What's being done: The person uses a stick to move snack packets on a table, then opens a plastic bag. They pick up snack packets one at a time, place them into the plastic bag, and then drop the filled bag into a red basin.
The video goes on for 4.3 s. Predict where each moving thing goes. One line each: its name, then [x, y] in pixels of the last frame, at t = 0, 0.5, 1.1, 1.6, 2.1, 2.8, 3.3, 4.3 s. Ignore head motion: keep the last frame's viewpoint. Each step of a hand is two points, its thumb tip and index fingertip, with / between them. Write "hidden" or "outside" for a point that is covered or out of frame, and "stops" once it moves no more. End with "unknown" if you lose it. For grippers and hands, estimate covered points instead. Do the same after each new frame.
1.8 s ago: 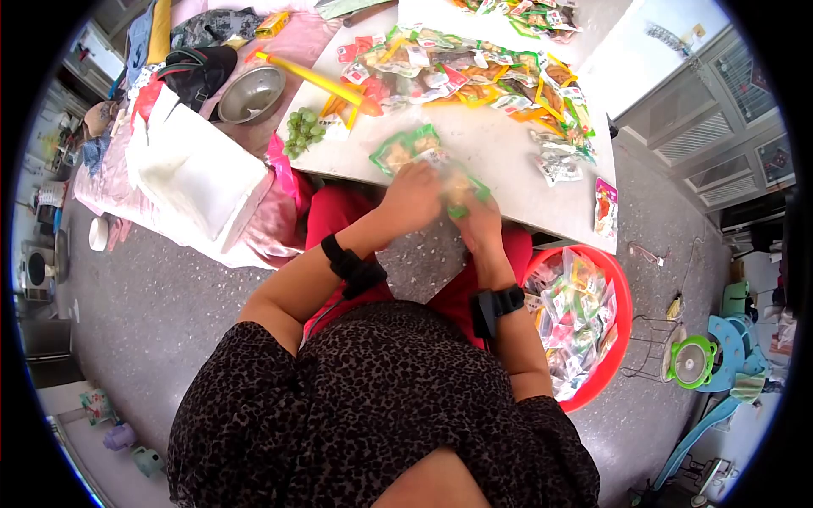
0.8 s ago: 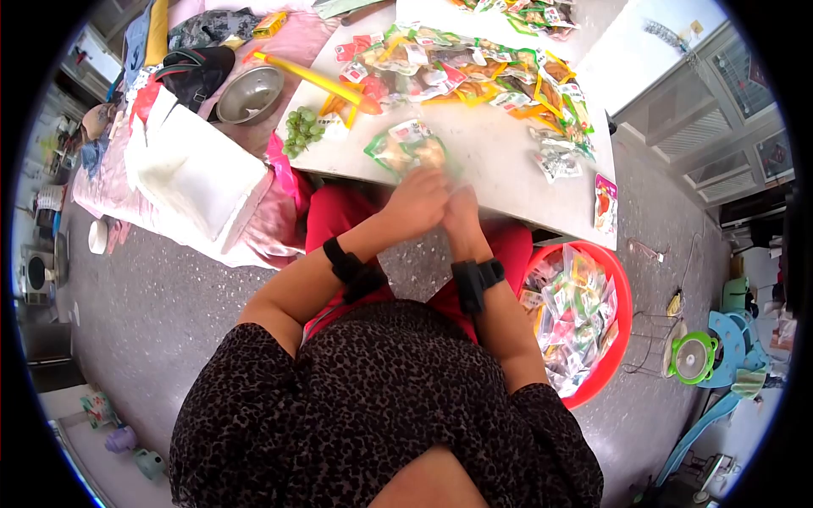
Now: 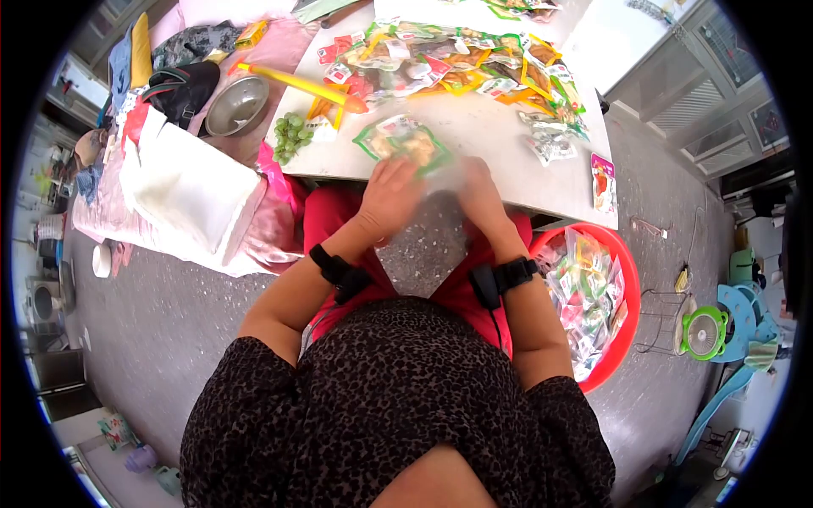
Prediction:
clear plastic bag of green snack packets: [406, 149] [428, 191] [486, 258] [598, 322] [591, 305] hidden hidden hidden
green snack packet: [418, 149] [430, 210] hidden hidden hidden hidden hidden hidden
left hand: [413, 195]/[423, 182] [402, 152]/[408, 149] [464, 214]/[470, 219] [406, 233]/[406, 236] [398, 235]/[398, 237] [338, 200]/[339, 197] [219, 206]/[214, 203] [327, 204]/[357, 186]
right hand: [467, 184]/[466, 156] [484, 179]/[486, 174] [512, 260]/[515, 256] [612, 333]/[611, 336] [578, 329]/[578, 330] [466, 220]/[469, 215] [457, 221]/[459, 214] [432, 213]/[415, 202]

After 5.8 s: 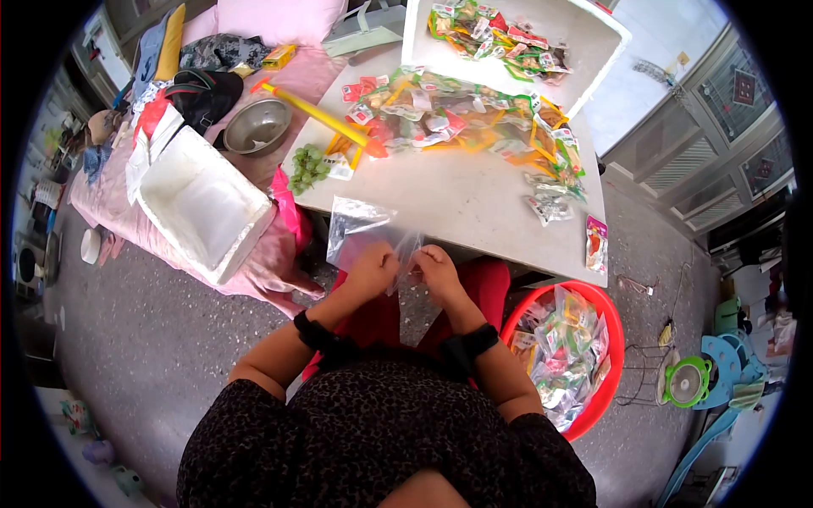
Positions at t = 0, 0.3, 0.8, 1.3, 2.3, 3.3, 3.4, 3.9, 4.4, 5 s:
clear plastic zip bag: [371, 239] [373, 226] [400, 179] [400, 173] [401, 177] [401, 179] [400, 173] [409, 184] [414, 183] [406, 184]
orange-edged snack packets: hidden hidden [536, 152] [531, 151] [510, 190] [522, 190] [534, 196] [634, 322] [599, 372] [571, 345]
left hand: [395, 258]/[390, 261] [410, 250]/[412, 233] [434, 222]/[438, 215] [435, 220]/[439, 212] [435, 219]/[440, 209] [436, 219]/[441, 210] [435, 218]/[440, 209] [437, 216]/[441, 206] [437, 216]/[442, 206] [437, 217]/[439, 212]
right hand: [415, 253]/[411, 258] [416, 246]/[415, 249] [514, 188]/[511, 188] [520, 164]/[519, 164] [526, 208]/[520, 212] [533, 190]/[539, 179] [550, 198]/[553, 188] [648, 335]/[653, 329] [601, 381]/[600, 378] [591, 284]/[588, 281]

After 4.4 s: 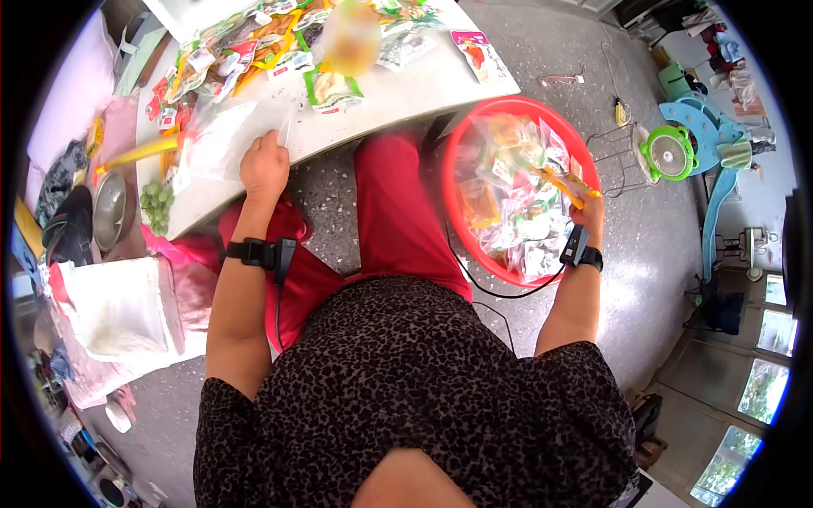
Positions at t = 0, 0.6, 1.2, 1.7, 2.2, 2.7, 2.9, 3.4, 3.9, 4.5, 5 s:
orange-edged snack packets: [567, 185] [493, 192] stops
green snack packet: [332, 89] [332, 89] [326, 86] [359, 88] [341, 114] [331, 126] [301, 120] [269, 139] [251, 134] [248, 136] [245, 139]
green snack packet: hidden hidden hidden hidden hidden hidden hidden hidden hidden [315, 34] [310, 55]
left hand: [276, 146]/[274, 132] [275, 146]/[273, 142] [274, 149]/[273, 144] [288, 140]/[287, 139] [283, 135]/[282, 138] [291, 131]/[290, 134] [297, 134]/[297, 134] [298, 135]/[296, 138] [288, 143]/[288, 143] [287, 152]/[288, 145] [284, 157]/[283, 145]
right hand: [578, 190]/[575, 188] [492, 97]/[487, 95] [342, 93]/[345, 87] [385, 89]/[387, 77] [373, 102]/[370, 89] [346, 105]/[340, 94] [324, 104]/[318, 94] [306, 115]/[301, 115] [310, 79]/[310, 78] [318, 59]/[322, 52] [325, 62]/[323, 54]

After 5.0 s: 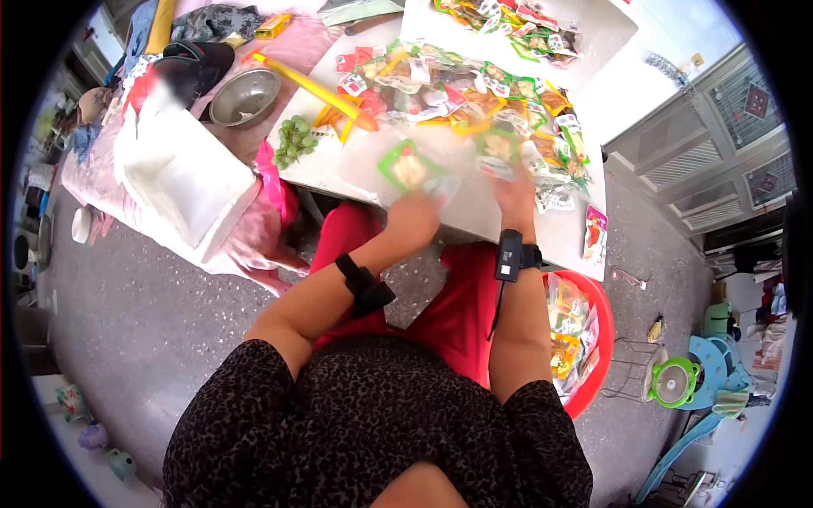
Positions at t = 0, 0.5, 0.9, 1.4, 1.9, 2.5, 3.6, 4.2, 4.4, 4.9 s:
green snack packet: [412, 170] [410, 174] [407, 174] [405, 175] [392, 170] [385, 167] [419, 155] [416, 153] stops
green snack packet: [498, 151] [494, 188] [471, 222] [455, 219] [427, 204] [398, 187] [394, 173] stops
green snack packet: hidden hidden hidden hidden hidden hidden hidden hidden [535, 119] [532, 147]
left hand: [434, 213]/[438, 203] [433, 219]/[433, 207] [427, 210]/[424, 210] [439, 218]/[435, 212] [429, 223]/[427, 219] [427, 220]/[424, 213] [437, 209]/[436, 202] [433, 210]/[431, 205] stops
right hand: [504, 166]/[506, 158] [515, 201]/[514, 193] [496, 228]/[495, 222] [473, 215]/[472, 210] [463, 213]/[462, 205] [441, 195]/[440, 189] [455, 185]/[451, 183] [523, 142]/[534, 146] [524, 139]/[529, 141] [537, 149]/[539, 145]

